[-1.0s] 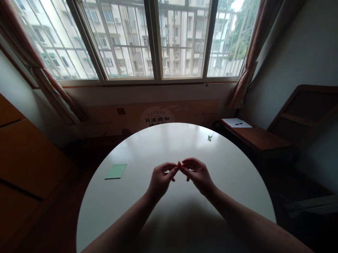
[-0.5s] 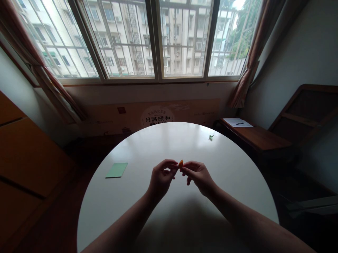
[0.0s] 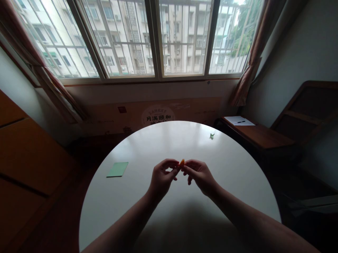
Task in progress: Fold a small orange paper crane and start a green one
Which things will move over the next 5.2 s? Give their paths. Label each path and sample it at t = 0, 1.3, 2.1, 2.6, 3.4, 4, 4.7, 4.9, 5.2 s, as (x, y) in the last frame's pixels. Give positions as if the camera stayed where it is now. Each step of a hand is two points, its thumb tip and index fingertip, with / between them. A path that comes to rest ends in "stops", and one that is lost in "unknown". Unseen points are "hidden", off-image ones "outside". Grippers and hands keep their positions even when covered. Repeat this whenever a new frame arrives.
left hand: (182, 167)/(179, 165) (182, 169)/(181, 169) (179, 168)/(180, 171) (178, 168)/(179, 165) (182, 170)/(181, 173) (181, 169)/(181, 172) (181, 168)/(180, 171) (181, 168)/(180, 170) (180, 166)/(182, 168)

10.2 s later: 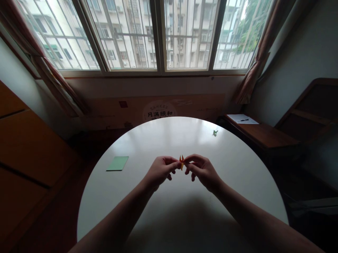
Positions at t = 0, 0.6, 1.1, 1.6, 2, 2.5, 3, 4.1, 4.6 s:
right hand: (185, 164)/(184, 164) (183, 165)/(183, 169) (182, 166)/(180, 170) (184, 166)/(186, 172) (183, 165)/(182, 169) (183, 167)/(184, 169) (182, 166)/(182, 168) (183, 171)/(183, 174) (182, 173)/(182, 175)

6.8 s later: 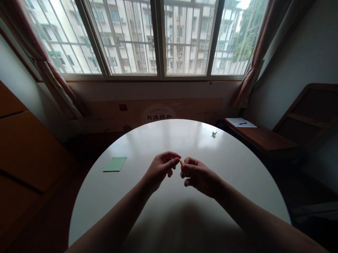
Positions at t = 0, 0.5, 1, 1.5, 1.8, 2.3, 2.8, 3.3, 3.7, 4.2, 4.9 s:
left hand: (182, 160)/(180, 161) (183, 164)/(181, 166) (183, 164)/(181, 167) (183, 163)/(182, 166) (183, 163)/(182, 166) (184, 165)/(183, 167) (172, 150)/(170, 152) (186, 164)/(184, 167) (184, 163)/(183, 166) stops

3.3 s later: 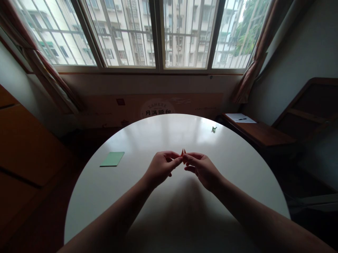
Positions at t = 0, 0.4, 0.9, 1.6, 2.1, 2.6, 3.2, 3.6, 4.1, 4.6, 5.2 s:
small orange paper crane: (184, 155) (181, 154) (182, 156) (181, 158) (181, 162) (179, 164) (182, 162) (183, 161) (183, 161) (187, 156) (184, 157)
left hand: (184, 158)/(183, 161) (182, 158)/(181, 160) (183, 156)/(181, 160) (181, 158)/(181, 159) (181, 160)/(181, 160) (176, 166)/(179, 163) (179, 163)/(181, 165) (181, 163)/(183, 163) (181, 164)/(184, 163) (180, 159)/(183, 160) (185, 157)/(183, 160)
right hand: (183, 155)/(181, 158) (182, 156)/(181, 159) (183, 158)/(182, 160) (181, 159)/(180, 161) (182, 163)/(182, 165) (180, 165)/(181, 167) (182, 163)/(181, 164) (184, 161)/(182, 161) (184, 161)/(183, 161) (188, 155)/(189, 158) (184, 158)/(183, 156)

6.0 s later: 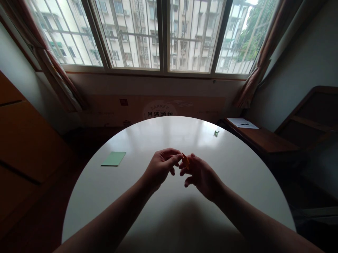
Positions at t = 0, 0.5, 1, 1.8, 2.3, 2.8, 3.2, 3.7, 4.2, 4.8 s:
small orange paper crane: (185, 161) (187, 162) (185, 164) (184, 168) (185, 167) (187, 163) (189, 162) (194, 159) (189, 156) (186, 160)
left hand: (185, 156)/(184, 159) (184, 158)/(184, 157) (183, 162)/(184, 163) (183, 167)/(182, 168) (181, 167)/(183, 170) (184, 165)/(187, 167) (186, 166)/(191, 167) (186, 163)/(190, 166) (188, 161)/(188, 159) (183, 156)/(182, 158)
right hand: (190, 155)/(182, 162) (186, 163)/(183, 165) (184, 168)/(186, 170) (184, 169)/(186, 173) (184, 167)/(186, 170) (188, 164)/(186, 165) (189, 163)/(188, 163) (194, 158)/(196, 162) (190, 157)/(189, 157) (187, 158)/(181, 157)

